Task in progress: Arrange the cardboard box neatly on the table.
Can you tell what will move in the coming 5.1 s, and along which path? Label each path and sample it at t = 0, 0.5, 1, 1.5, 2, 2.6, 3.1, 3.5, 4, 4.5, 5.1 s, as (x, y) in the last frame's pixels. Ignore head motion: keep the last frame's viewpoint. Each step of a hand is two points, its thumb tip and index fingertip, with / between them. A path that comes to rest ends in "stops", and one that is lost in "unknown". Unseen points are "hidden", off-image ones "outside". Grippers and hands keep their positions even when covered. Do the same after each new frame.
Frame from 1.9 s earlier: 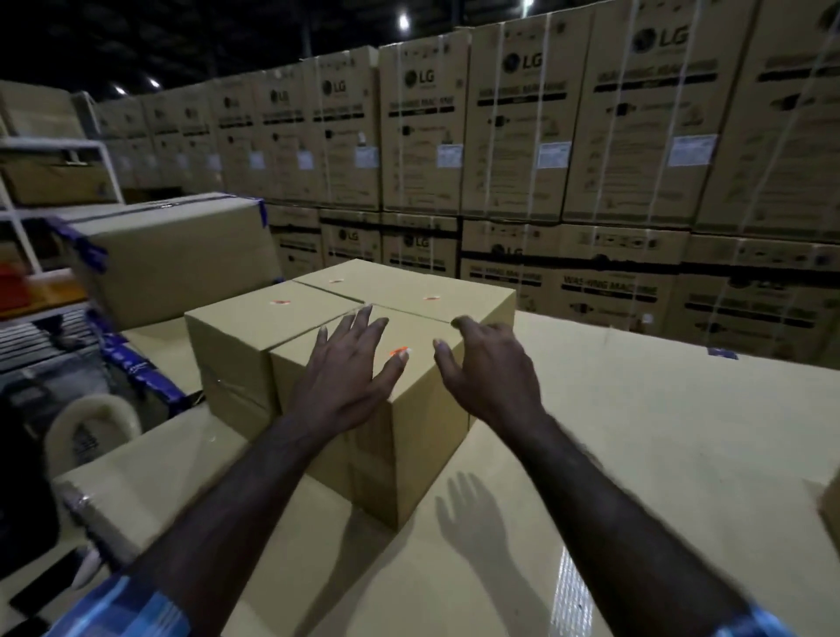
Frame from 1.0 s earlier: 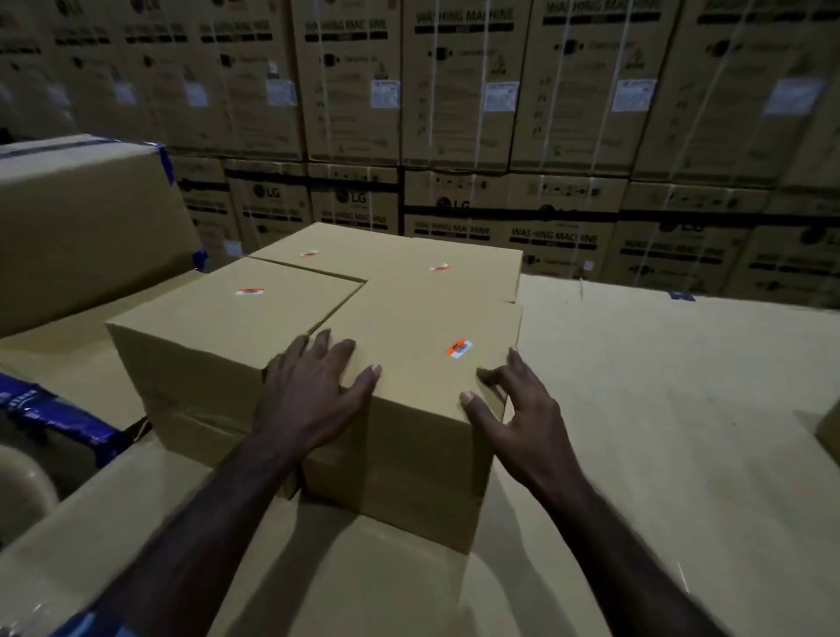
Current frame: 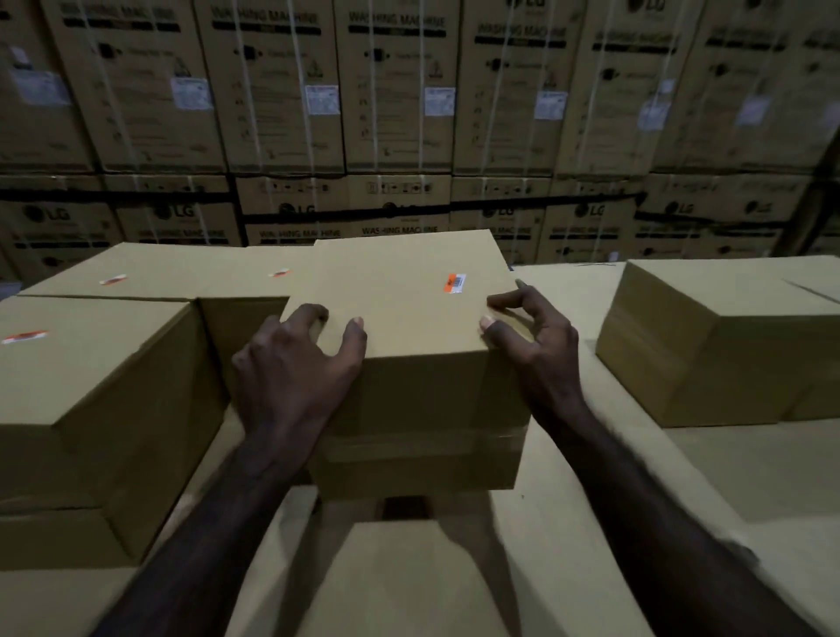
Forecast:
plain brown cardboard box: (409, 357) (695, 386) (767, 435) (744, 430) (755, 411) stops
small orange and white label: (454, 282) (454, 282) (454, 282) (454, 282) (454, 282) (703, 363) (701, 363) (749, 356) (748, 378) (762, 366) (771, 352)
left hand: (359, 317)/(326, 305) (639, 331)/(579, 323) (718, 391)/(652, 379) (700, 404)/(632, 379) (710, 386)/(641, 348) (706, 372)/(629, 342) (706, 369)/(633, 339) (687, 365)/(625, 342) (677, 367)/(626, 340) stops
right hand: (484, 316)/(487, 301) (760, 336)/(736, 323) (807, 394)/(790, 377) (778, 407)/(780, 387) (762, 389)/(745, 364) (735, 366)/(719, 359) (726, 361)/(712, 348) (780, 340)/(756, 352) (772, 356)/(754, 372) (764, 352)/(762, 365) (770, 336)/(755, 352)

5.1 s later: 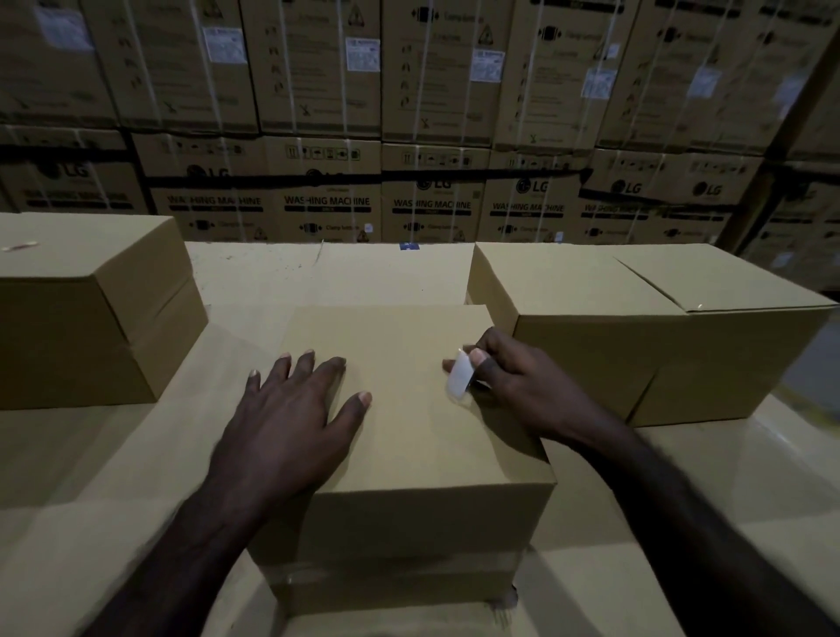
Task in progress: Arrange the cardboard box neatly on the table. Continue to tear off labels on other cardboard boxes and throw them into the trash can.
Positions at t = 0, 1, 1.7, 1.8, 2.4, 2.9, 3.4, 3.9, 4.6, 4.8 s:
small orange and white label: (461, 374) (491, 375) (642, 431) (717, 454) outside outside outside outside outside hidden
left hand: (365, 389)/(344, 347) (366, 390)/(338, 347) (617, 453)/(564, 377) (694, 479)/(636, 396) outside outside outside outside outside outside
right hand: (467, 352)/(465, 370) (518, 358)/(505, 371) (709, 431)/(698, 435) (791, 463)/(781, 468) outside outside outside outside outside outside

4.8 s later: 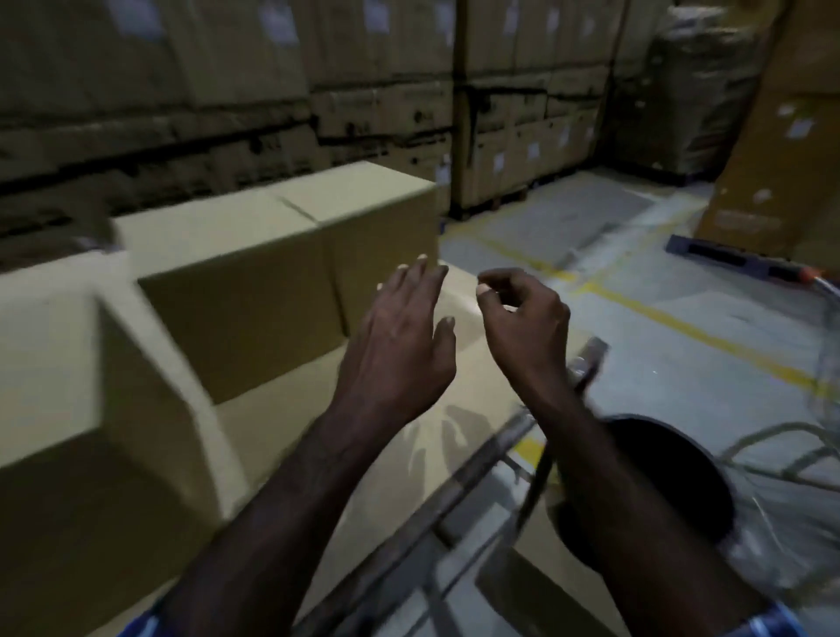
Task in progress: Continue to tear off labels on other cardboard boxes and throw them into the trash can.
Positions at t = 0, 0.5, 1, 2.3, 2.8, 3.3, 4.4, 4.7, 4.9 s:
plain brown cardboard box: (92, 460) (92, 460) (64, 473) (286, 405) (438, 304) (447, 276) (282, 329) stops
left hand: (446, 320)/(438, 265) outside outside (114, 304)/(79, 266) (431, 250)/(396, 244) (448, 233)/(416, 232) (156, 262)/(100, 226) outside unknown
right hand: (485, 286)/(478, 278) outside outside/(26, 363) (294, 298)/(311, 281) (483, 229)/(482, 219) (490, 213)/(489, 200) (186, 224)/(201, 207) outside unknown

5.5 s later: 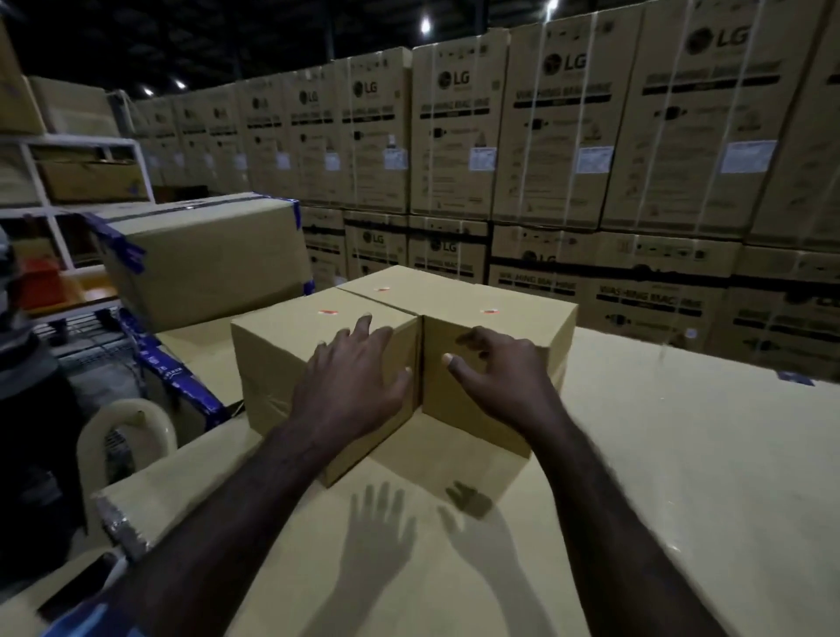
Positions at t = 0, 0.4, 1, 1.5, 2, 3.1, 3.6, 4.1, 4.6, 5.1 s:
plain brown cardboard box: (315, 374) (315, 374) (311, 371) (303, 369) (374, 414) outside outside outside stops
small orange and white label: (328, 313) (328, 313) (328, 313) (328, 313) (328, 313) (328, 313) (328, 313) (328, 313) outside outside
left hand: (411, 368)/(392, 320) (331, 328)/(324, 311) (283, 319)/(275, 308) (287, 312)/(277, 298) (353, 341)/(349, 324) outside outside outside outside outside
right hand: (445, 355)/(457, 337) (348, 352)/(366, 325) (306, 343)/(345, 329) (309, 339)/(350, 326) (411, 380)/(460, 356) outside outside outside outside outside

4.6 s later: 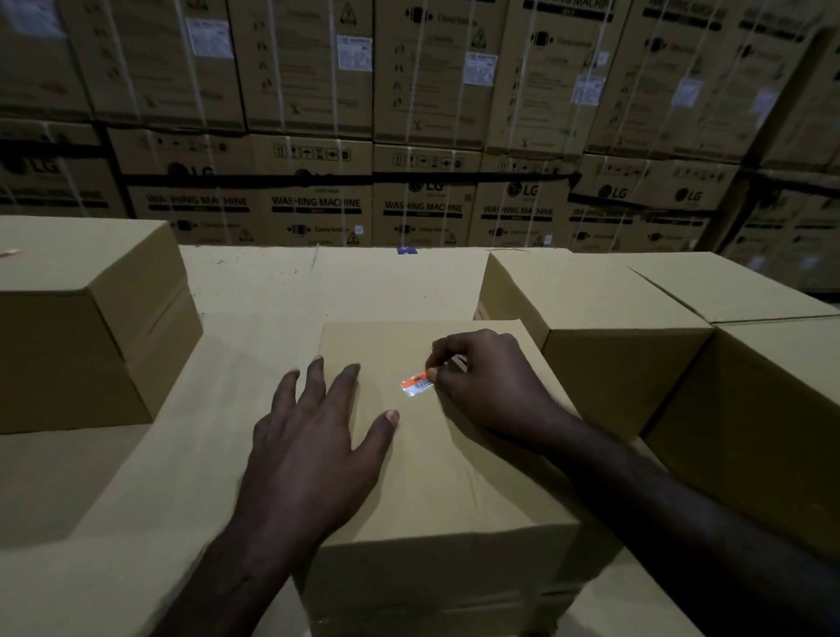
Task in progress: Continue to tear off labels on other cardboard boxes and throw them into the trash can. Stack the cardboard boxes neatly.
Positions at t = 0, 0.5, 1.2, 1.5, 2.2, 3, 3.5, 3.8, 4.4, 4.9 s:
small orange and white label: (419, 382) (448, 370) (406, 433) (442, 395) (469, 422) outside outside outside outside outside
left hand: (393, 408)/(355, 351) (369, 397)/(353, 350) (359, 396)/(351, 351) (359, 398)/(351, 353) (390, 393)/(376, 342) outside outside outside outside outside
right hand: (432, 364)/(424, 358) (463, 342)/(457, 356) (417, 388)/(413, 404) (452, 361)/(447, 375) (481, 388)/(480, 398) outside outside outside outside outside

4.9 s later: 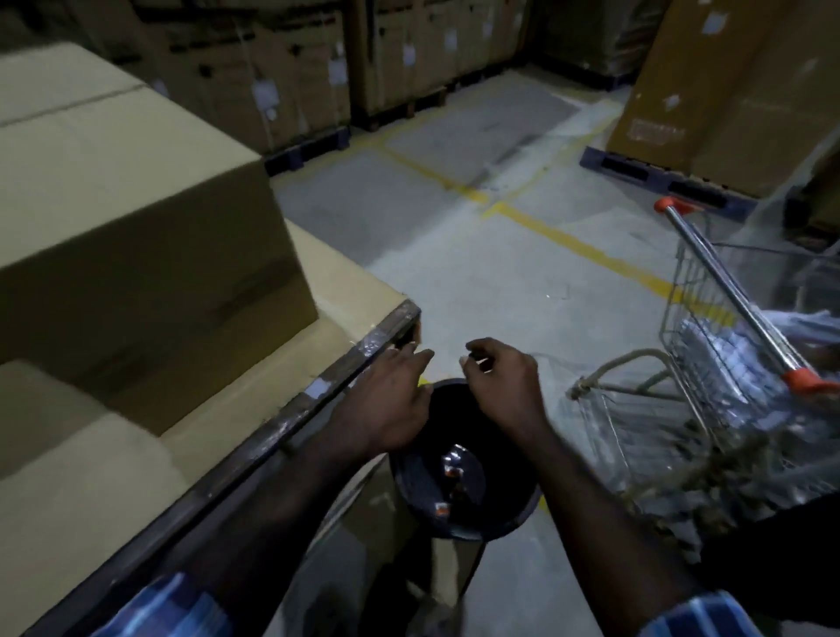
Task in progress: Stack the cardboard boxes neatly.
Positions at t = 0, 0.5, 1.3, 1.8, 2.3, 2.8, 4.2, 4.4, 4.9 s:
left hand: (430, 384)/(431, 358) outside unknown
right hand: (464, 357)/(465, 348) (85, 302)/(90, 281) unknown

